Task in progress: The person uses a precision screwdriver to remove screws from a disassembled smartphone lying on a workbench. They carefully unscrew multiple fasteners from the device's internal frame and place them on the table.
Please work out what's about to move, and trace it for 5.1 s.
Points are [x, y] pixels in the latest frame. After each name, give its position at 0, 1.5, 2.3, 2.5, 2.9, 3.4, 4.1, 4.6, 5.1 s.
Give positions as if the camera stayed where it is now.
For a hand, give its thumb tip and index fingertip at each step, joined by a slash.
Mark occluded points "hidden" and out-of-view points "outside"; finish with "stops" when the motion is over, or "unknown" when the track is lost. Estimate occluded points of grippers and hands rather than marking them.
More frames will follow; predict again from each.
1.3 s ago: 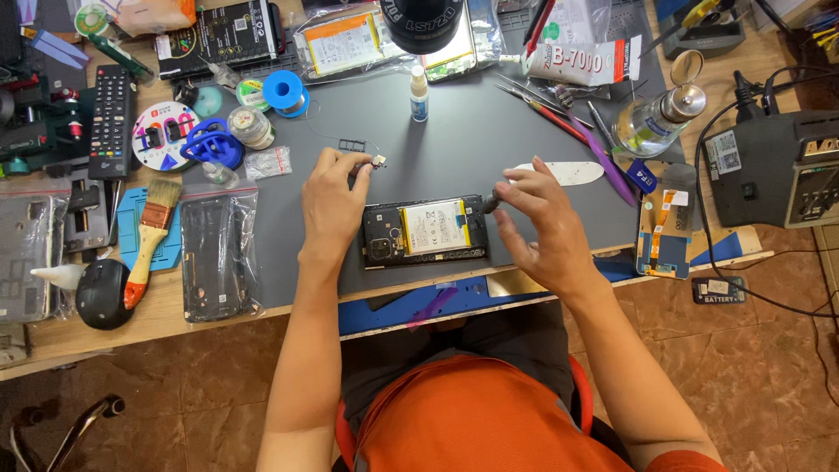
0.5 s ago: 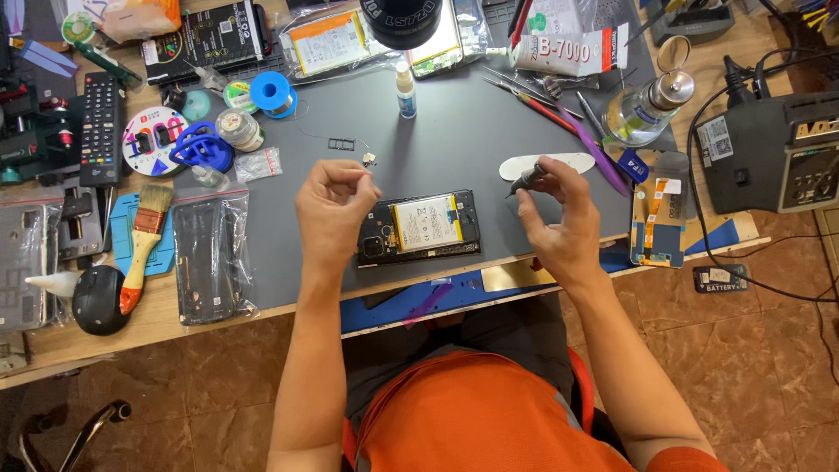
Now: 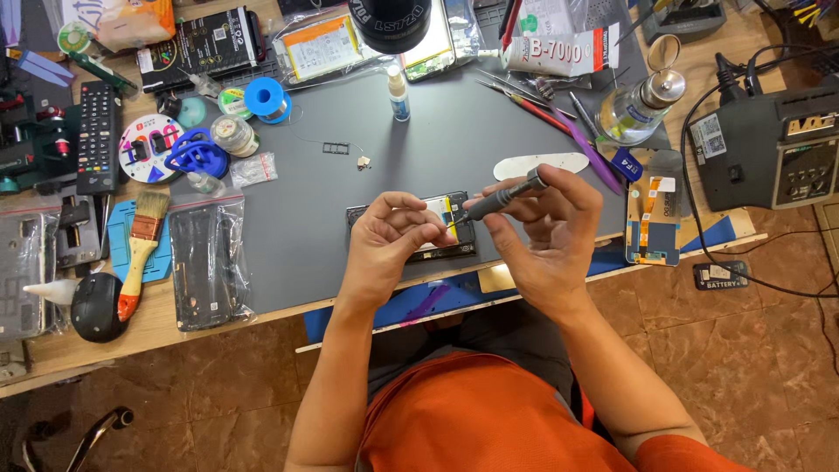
grey precision screwdriver: [499, 199] [472, 191] [471, 194] [472, 195] [471, 195] [517, 200] [504, 209] [476, 221] [465, 223]
left hand: [436, 229]/[424, 205] [338, 179]/[345, 160] [340, 166]/[343, 161] [367, 169]/[368, 163] [370, 163]/[367, 167] [437, 228]/[425, 204] [450, 236]/[432, 224] [418, 222]/[430, 204] [426, 224]/[440, 212]
right hand: [489, 221]/[551, 167] [474, 207]/[475, 173] [478, 207]/[473, 179] [475, 205]/[472, 182] [470, 207]/[470, 180] [515, 216]/[573, 171] [499, 226]/[553, 181] [475, 236]/[481, 201] [461, 244]/[455, 214]

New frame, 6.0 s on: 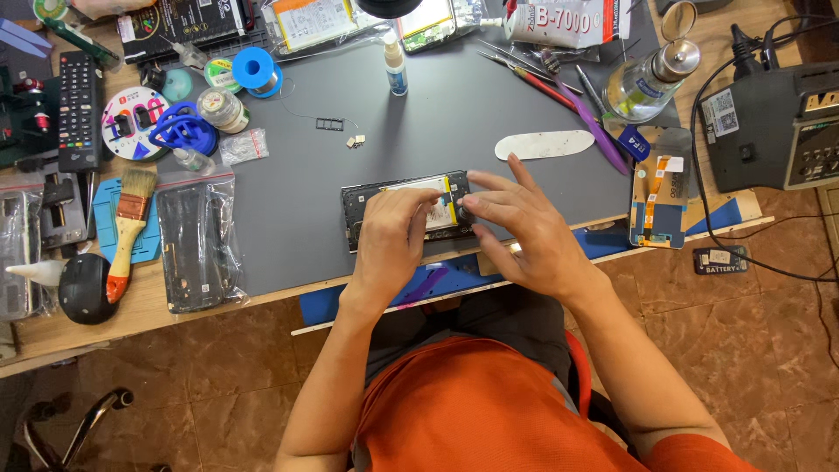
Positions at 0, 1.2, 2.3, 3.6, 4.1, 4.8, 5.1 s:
grey precision screwdriver: [467, 210] [513, 184] [518, 174] [494, 199] [500, 195] [514, 185] [488, 202]
left hand: [427, 205]/[440, 193] [357, 145]/[353, 146] [349, 148]/[338, 125] [436, 211]/[426, 194] [443, 217]/[434, 185] [466, 221]/[462, 211] [462, 219]/[465, 216]
right hand: [473, 222]/[459, 197] [507, 192]/[528, 163] [513, 193]/[537, 151] [479, 218]/[537, 177] [494, 211]/[529, 171] [505, 201]/[559, 152] [483, 218]/[514, 185]

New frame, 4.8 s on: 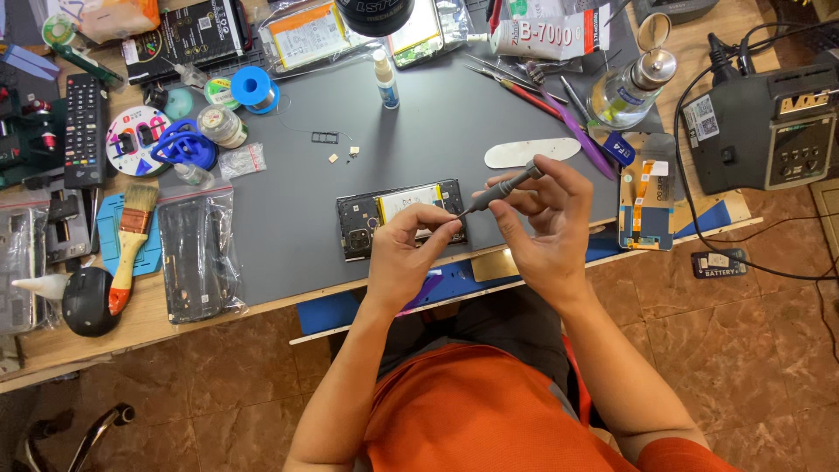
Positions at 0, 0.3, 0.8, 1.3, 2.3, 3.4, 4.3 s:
grey precision screwdriver: [501, 189] [477, 206] [469, 213] [468, 214] [476, 209] [470, 221] [472, 217]
left hand: [457, 226]/[453, 216] [453, 224]/[457, 221] [451, 227]/[450, 228] [452, 228]/[454, 225] [436, 225]/[453, 217] stops
right hand: [493, 205]/[542, 156] [473, 222]/[501, 189] [469, 225]/[488, 195] [471, 226]/[487, 196] [476, 222]/[479, 188] [472, 227]/[460, 207] [467, 221]/[468, 201]

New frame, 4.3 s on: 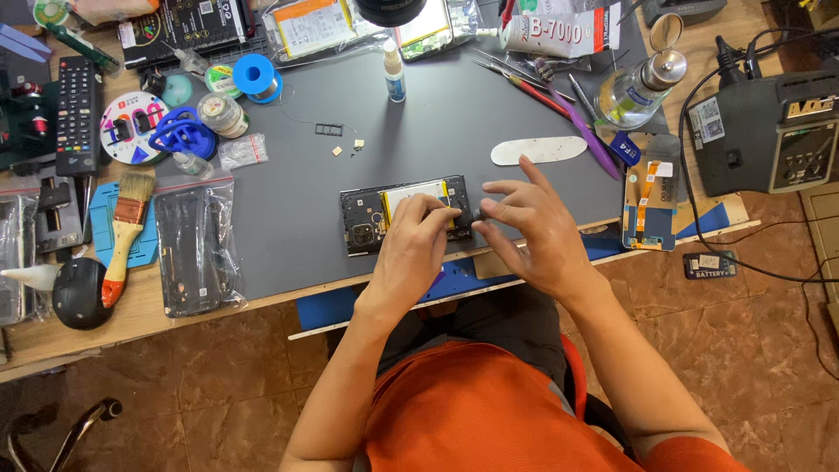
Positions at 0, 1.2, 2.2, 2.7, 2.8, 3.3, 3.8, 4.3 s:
grey precision screwdriver: [482, 215] [516, 176] [490, 154] [376, 182] [370, 184] [367, 183] [341, 175] [336, 178]
left hand: [441, 223]/[458, 212] [443, 213]/[452, 199] [352, 186]/[339, 182] [348, 208]/[351, 188] [345, 208]/[348, 190] [339, 209]/[331, 195] [306, 201]/[301, 184] [295, 205]/[295, 190]
right hand: [477, 219]/[480, 199] [513, 184]/[536, 160] [467, 176]/[539, 122] [368, 208]/[413, 149] [361, 210]/[402, 153] [362, 205]/[403, 155] [347, 192]/[345, 145] [345, 194]/[331, 152]

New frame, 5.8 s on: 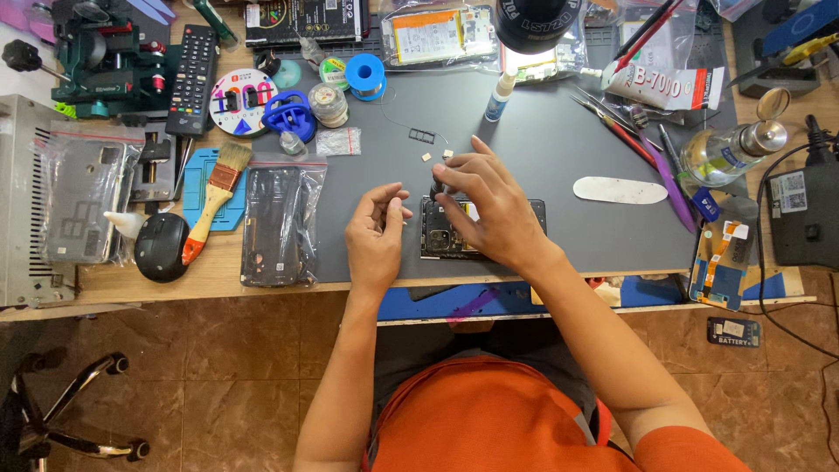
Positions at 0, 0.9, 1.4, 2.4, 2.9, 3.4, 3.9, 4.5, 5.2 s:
grey precision screwdriver: [438, 185] [582, 167] [581, 167] [474, 203] [452, 223] [450, 210] [432, 226] [429, 230] [438, 228]
left hand: [393, 202]/[399, 187] [451, 162]/[445, 155] [434, 156]/[434, 156] [422, 225]/[412, 211] [410, 229]/[401, 217] [421, 238]/[404, 226] [422, 249]/[419, 228] [415, 249]/[417, 230] [397, 238]/[403, 223]
right hand: [439, 194]/[431, 164] [581, 179]/[609, 152] [576, 179]/[603, 148] [476, 221]/[516, 180] [446, 235]/[479, 202] [449, 225]/[478, 183] [439, 239]/[430, 211] [433, 245]/[423, 221] [442, 247]/[425, 231]

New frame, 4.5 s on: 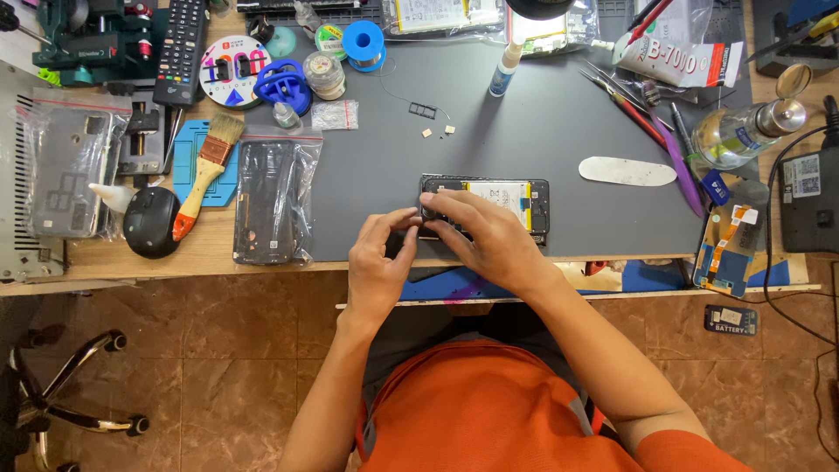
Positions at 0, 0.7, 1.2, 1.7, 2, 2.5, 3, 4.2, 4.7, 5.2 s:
grey precision screwdriver: [427, 208] [437, 207] [436, 209] [615, 161] [606, 166] [563, 175] [499, 188] [476, 185] [461, 208] [454, 215]
left hand: [413, 229]/[415, 210] [394, 218]/[401, 202] [399, 207]/[406, 193] [436, 146]/[436, 142] [442, 136]/[442, 137] [433, 191]/[426, 176] [431, 200]/[428, 188] [436, 224]/[421, 206] [389, 196]/[389, 184] [406, 203]/[401, 187]
right hand: [432, 225]/[422, 199] [441, 227]/[423, 209] [432, 226]/[424, 205] [609, 171]/[656, 150] [601, 176]/[636, 152] [553, 190]/[626, 150] [494, 206]/[546, 170] [474, 203]/[516, 154] [463, 226]/[464, 191] [457, 231]/[448, 205]

